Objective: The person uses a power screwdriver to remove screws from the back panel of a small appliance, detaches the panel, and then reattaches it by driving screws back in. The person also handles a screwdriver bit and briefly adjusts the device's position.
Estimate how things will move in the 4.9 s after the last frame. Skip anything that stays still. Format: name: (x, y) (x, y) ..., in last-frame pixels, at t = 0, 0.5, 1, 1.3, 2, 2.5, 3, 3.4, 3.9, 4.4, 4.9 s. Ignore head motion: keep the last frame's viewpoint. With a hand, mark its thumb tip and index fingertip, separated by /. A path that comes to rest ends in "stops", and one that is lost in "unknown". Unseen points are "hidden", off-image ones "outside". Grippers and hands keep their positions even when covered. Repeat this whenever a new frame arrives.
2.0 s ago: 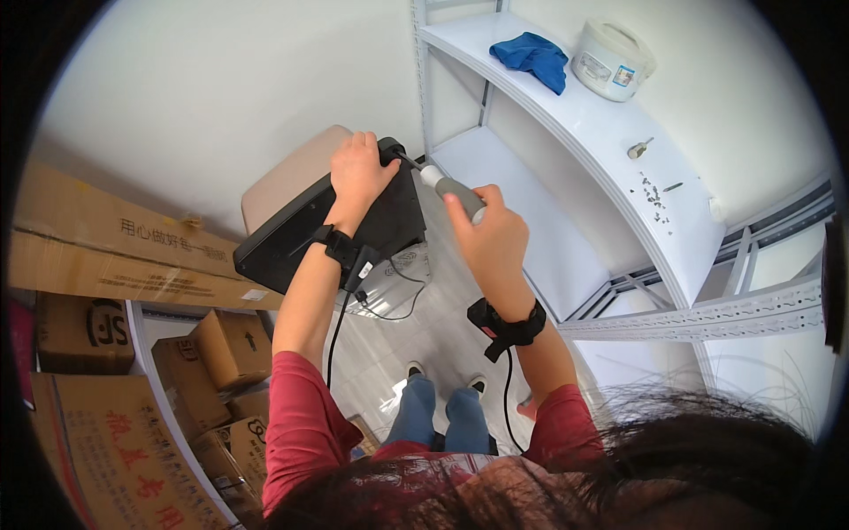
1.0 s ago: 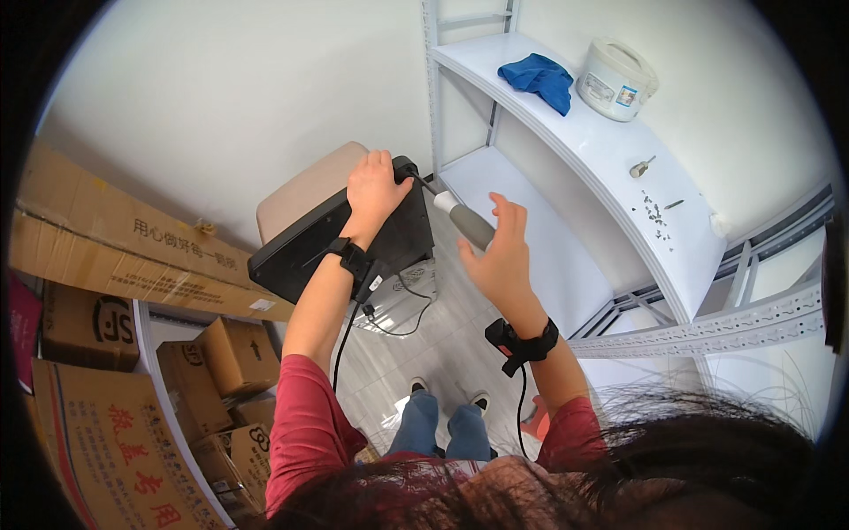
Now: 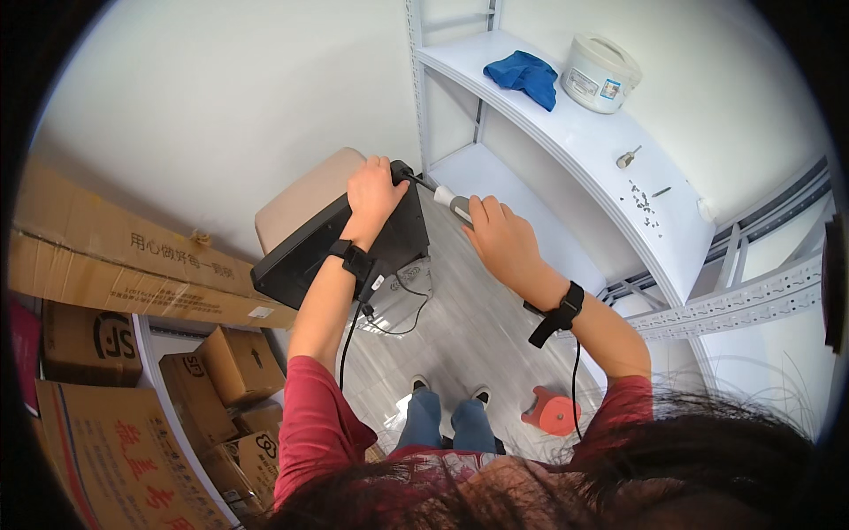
grey and white screwdriver: (454, 203) (454, 208) (463, 215) (457, 207) (455, 204) (469, 209) (494, 242) (460, 340) (461, 395) (464, 412) (466, 415)
left hand: (404, 185)/(385, 174) (404, 184)/(387, 174) (409, 185)/(391, 172) (409, 186)/(390, 173) (408, 186)/(392, 174) (410, 188)/(394, 174) (401, 199)/(389, 197) (371, 328)/(374, 324) (387, 396)/(395, 397) (383, 411)/(389, 406) (386, 406)/(395, 405)
right hand: (468, 230)/(474, 208) (454, 221)/(477, 225) (465, 238)/(486, 218) (487, 241)/(471, 214) (472, 229)/(465, 206) (473, 217)/(481, 215) (501, 256)/(506, 239) (471, 350)/(467, 329) (474, 401)/(466, 383) (479, 417)/(469, 399) (480, 421)/(472, 403)

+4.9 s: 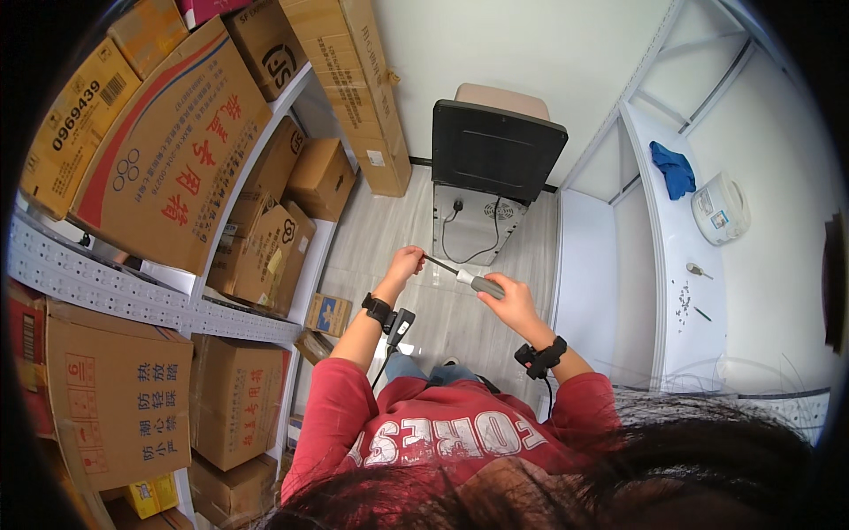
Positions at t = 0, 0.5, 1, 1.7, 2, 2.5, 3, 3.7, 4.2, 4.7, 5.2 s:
grey and white screwdriver: (475, 281) (484, 275) (481, 252) (450, 209) (458, 198) (458, 194) (448, 185) (430, 181) (435, 171) (422, 175) (429, 175)
small screw: (423, 254) (434, 245) (451, 201) (445, 156) (440, 148) (432, 159) (423, 162) hidden hidden hidden hidden
left hand: (420, 250)/(425, 256) (431, 243)/(436, 246) (446, 197)/(449, 202) (446, 167)/(438, 151) (451, 160)/(437, 150) (459, 146)/(451, 135) stops
right hand: (479, 293)/(486, 278) (487, 287)/(496, 272) (476, 264)/(486, 257) (441, 219)/(458, 210) (456, 212)/(467, 196) (461, 204)/(464, 199) (453, 195)/(452, 187) (442, 195)/(431, 187) (434, 173)/(445, 166) (424, 177)/(426, 174) (435, 180)/(430, 171)

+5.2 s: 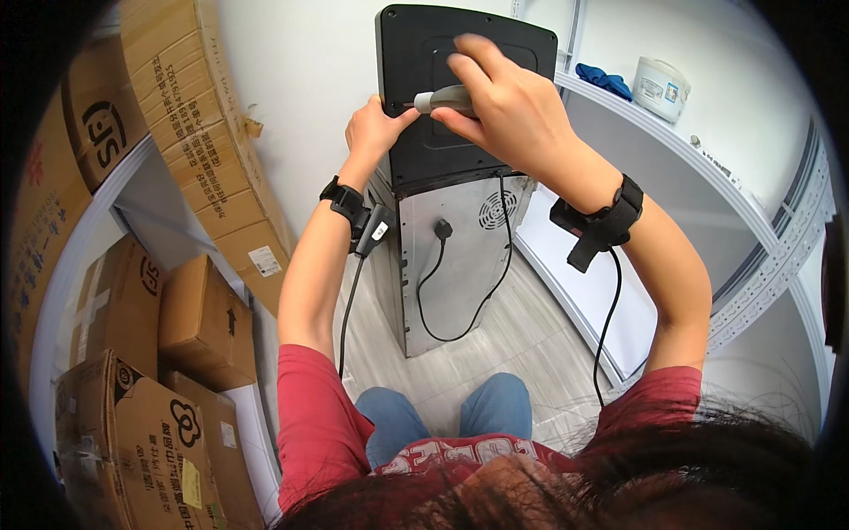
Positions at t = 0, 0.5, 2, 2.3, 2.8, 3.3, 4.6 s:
grey and white screwdriver: (440, 99) (421, 108) (418, 106) (454, 97) (422, 93) (445, 92) (417, 99)
right hand: (450, 116)/(451, 72) (442, 118)/(418, 92) (451, 125)/(441, 117) (474, 110)/(485, 75) (431, 94)/(440, 69) (474, 98)/(477, 73) (426, 105)/(421, 78)

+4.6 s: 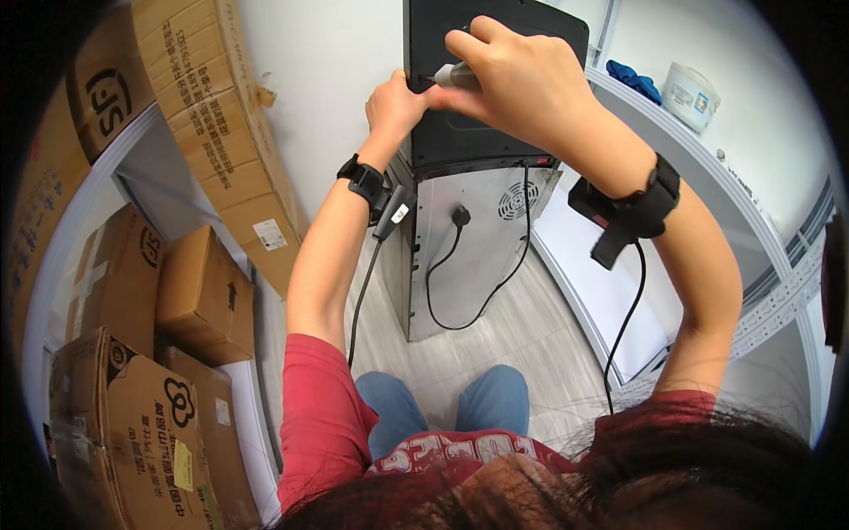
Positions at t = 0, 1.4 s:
right hand: (462, 84)/(460, 53) (504, 79)/(497, 67)

